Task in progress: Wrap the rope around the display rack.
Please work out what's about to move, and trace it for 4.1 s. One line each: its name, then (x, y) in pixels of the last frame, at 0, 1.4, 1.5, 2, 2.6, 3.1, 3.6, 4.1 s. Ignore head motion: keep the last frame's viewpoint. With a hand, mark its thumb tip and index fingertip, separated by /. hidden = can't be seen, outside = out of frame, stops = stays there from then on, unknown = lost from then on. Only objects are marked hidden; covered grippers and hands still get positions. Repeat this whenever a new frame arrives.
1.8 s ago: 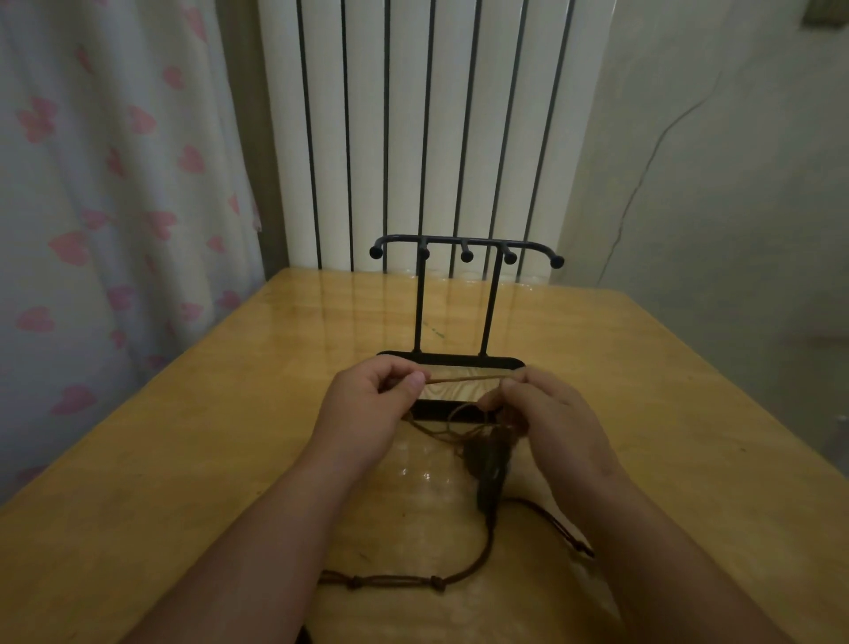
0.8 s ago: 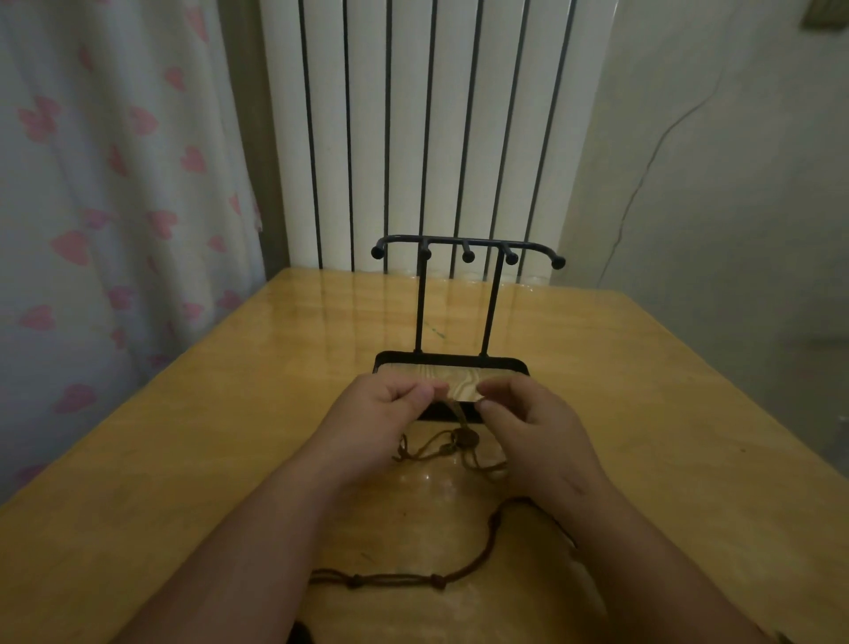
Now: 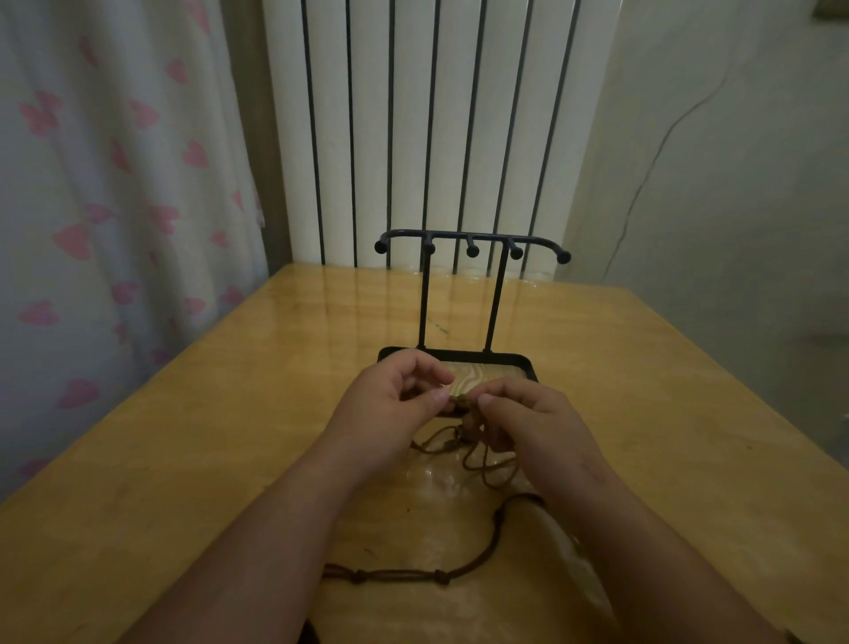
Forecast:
light brown cord necklace with dark pendant: (471, 432) (459, 422) (458, 423) (458, 420) (461, 414) (461, 422) (467, 427) (471, 426)
left hand: (445, 389)/(454, 379) (443, 382)/(451, 380) (441, 380)/(451, 378) (440, 385)/(445, 389) (458, 403)/(468, 402) (454, 392)/(464, 403) (467, 413)/(466, 419) (471, 416)/(475, 425)
right hand: (481, 394)/(461, 400) (462, 401)/(453, 391) (467, 398)/(451, 388) (471, 392)/(460, 390) (466, 404)/(453, 406) (465, 396)/(456, 401) (461, 415)/(460, 412) (461, 420)/(474, 427)

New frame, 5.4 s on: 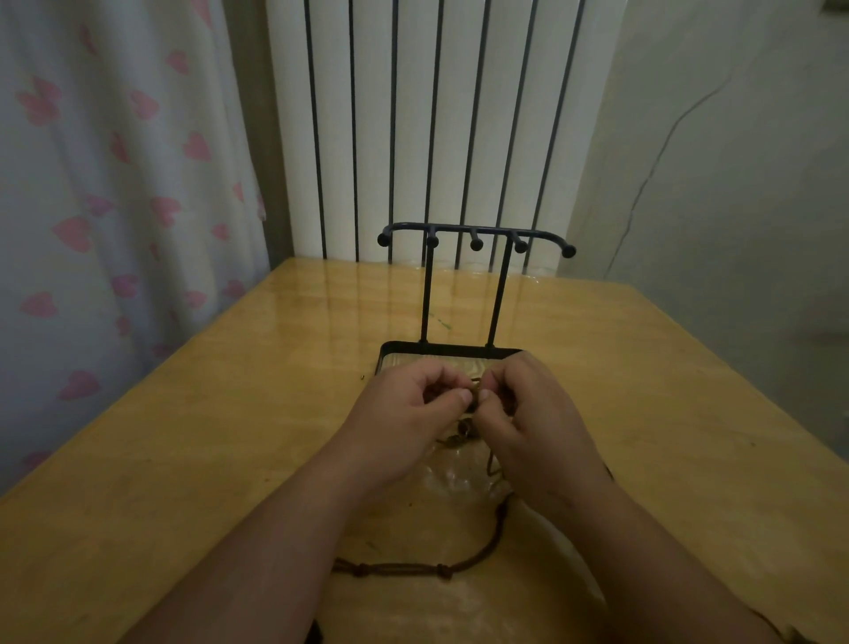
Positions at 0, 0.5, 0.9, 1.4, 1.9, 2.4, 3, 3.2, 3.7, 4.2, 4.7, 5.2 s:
light brown cord necklace with dark pendant: (470, 418) (473, 418) (469, 417) (475, 397) (470, 431) (472, 432) (471, 430) (471, 427) (471, 427) (471, 427) (473, 418) (465, 414)
left hand: (469, 392)/(483, 393) (466, 376)/(483, 379) (469, 384)/(480, 392) (453, 381)/(466, 397) (464, 377)/(472, 382) (460, 385)/(464, 398) (455, 375)/(459, 399) (453, 373)/(459, 396) (454, 373)/(459, 397) (453, 375)/(463, 387) (448, 380)/(461, 402) (430, 369)/(441, 371)
right hand: (473, 394)/(480, 403) (481, 378)/(480, 386) (478, 389)/(480, 396) (506, 372)/(503, 378) (478, 386)/(477, 390) (473, 385)/(469, 382) (476, 376)/(470, 384) (483, 370)/(476, 375) (480, 380)/(478, 381) (483, 376)/(473, 379) (505, 390)/(491, 356) (493, 379)/(479, 382)

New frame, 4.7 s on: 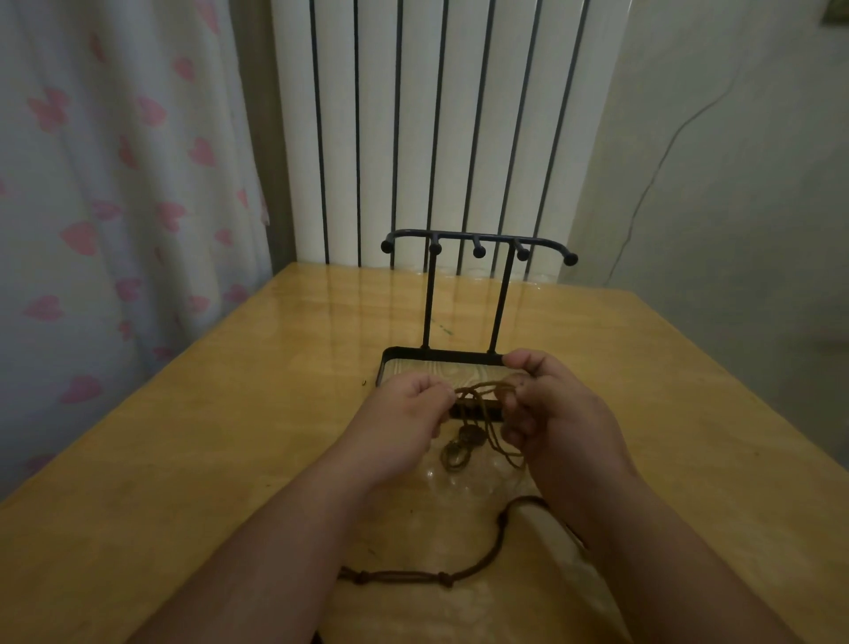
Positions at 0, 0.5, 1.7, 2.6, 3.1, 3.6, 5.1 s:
light brown cord necklace with dark pendant: (475, 425) (467, 421) (488, 415) (493, 415) (490, 416) (494, 423) (482, 432)
left hand: (450, 387)/(463, 409) (432, 375)/(443, 378) (443, 394)/(474, 398) (470, 405)/(483, 407) (461, 390)/(474, 385) (462, 393)/(488, 382) (446, 378)/(462, 383)
right hand: (507, 397)/(493, 363) (495, 386)/(482, 389) (525, 383)/(503, 398) (527, 361)/(528, 385) (534, 356)/(513, 368) (544, 349)/(524, 359) (514, 374)/(495, 386)

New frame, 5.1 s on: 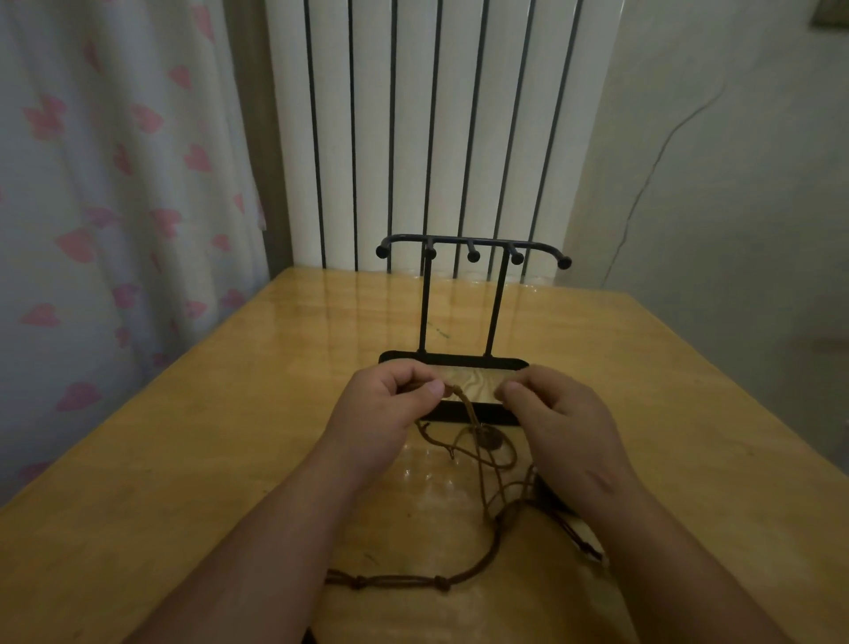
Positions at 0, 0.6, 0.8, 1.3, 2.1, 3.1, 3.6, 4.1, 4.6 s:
light brown cord necklace with dark pendant: (478, 436) (473, 450) (475, 446) (476, 452) (472, 450) (474, 451) (470, 460) (472, 467) (466, 455)
left hand: (441, 382)/(457, 386) (447, 393)/(466, 390) (442, 397)/(446, 368) (460, 405)/(461, 406) (462, 405)/(469, 407) (465, 399)/(474, 404) (464, 414)/(470, 425) (465, 419)/(469, 424) (454, 410)/(457, 421)
right hand: (509, 377)/(490, 390) (465, 406)/(460, 402) (471, 404)/(466, 408) (476, 400)/(472, 409) (469, 409)/(470, 424) (472, 405)/(471, 424) (463, 418)/(471, 436) (463, 421)/(471, 430) (461, 415)/(459, 427)

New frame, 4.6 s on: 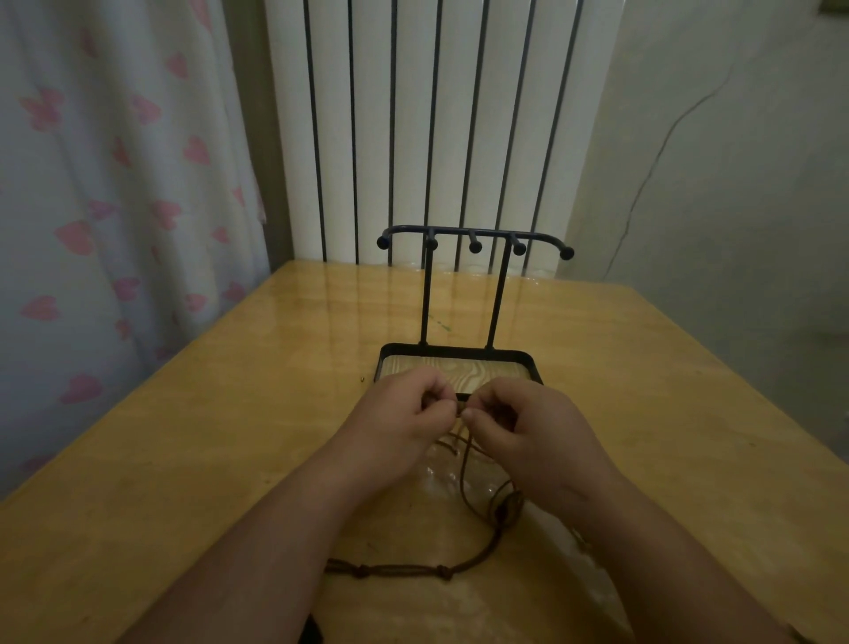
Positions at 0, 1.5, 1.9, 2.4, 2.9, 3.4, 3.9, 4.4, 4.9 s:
left hand: (456, 401)/(459, 411) (462, 414)/(467, 431) (462, 412)/(471, 429) (457, 417)/(463, 430) (462, 407)/(469, 424) (462, 400)/(468, 417) (468, 411)/(474, 419) (467, 410)/(471, 416) (467, 391)/(469, 411)
right hand: (463, 406)/(461, 418) (455, 413)/(468, 423) (458, 414)/(465, 420) (455, 419)/(464, 423) (459, 407)/(468, 416) (466, 405)/(462, 405) (463, 410)/(470, 418) (462, 404)/(467, 407) (473, 390)/(469, 403)

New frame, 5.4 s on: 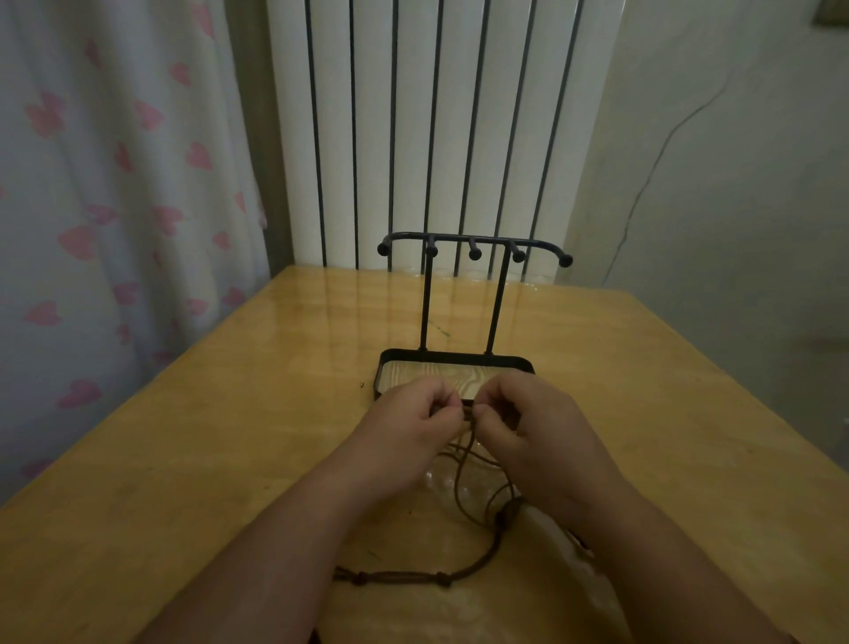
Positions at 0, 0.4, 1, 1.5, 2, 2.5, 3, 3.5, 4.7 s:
light brown cord necklace with dark pendant: (468, 449) (474, 448) (473, 447) (474, 448) (483, 439) (487, 419) (489, 419) (494, 417) (492, 445)
left hand: (464, 403)/(466, 419) (466, 398)/(469, 413) (451, 396)/(464, 415) (463, 394)/(470, 411) (458, 405)/(470, 424) (427, 379)/(449, 385) (445, 378)/(455, 401) (445, 381)/(441, 405) (453, 400)/(461, 418)
right hand: (472, 404)/(471, 414) (475, 395)/(472, 407) (483, 393)/(473, 403) (470, 401)/(461, 404) (491, 398)/(498, 373) (500, 386)/(483, 383) (514, 411)/(489, 385) (532, 368)/(516, 391) (539, 355)/(509, 369)

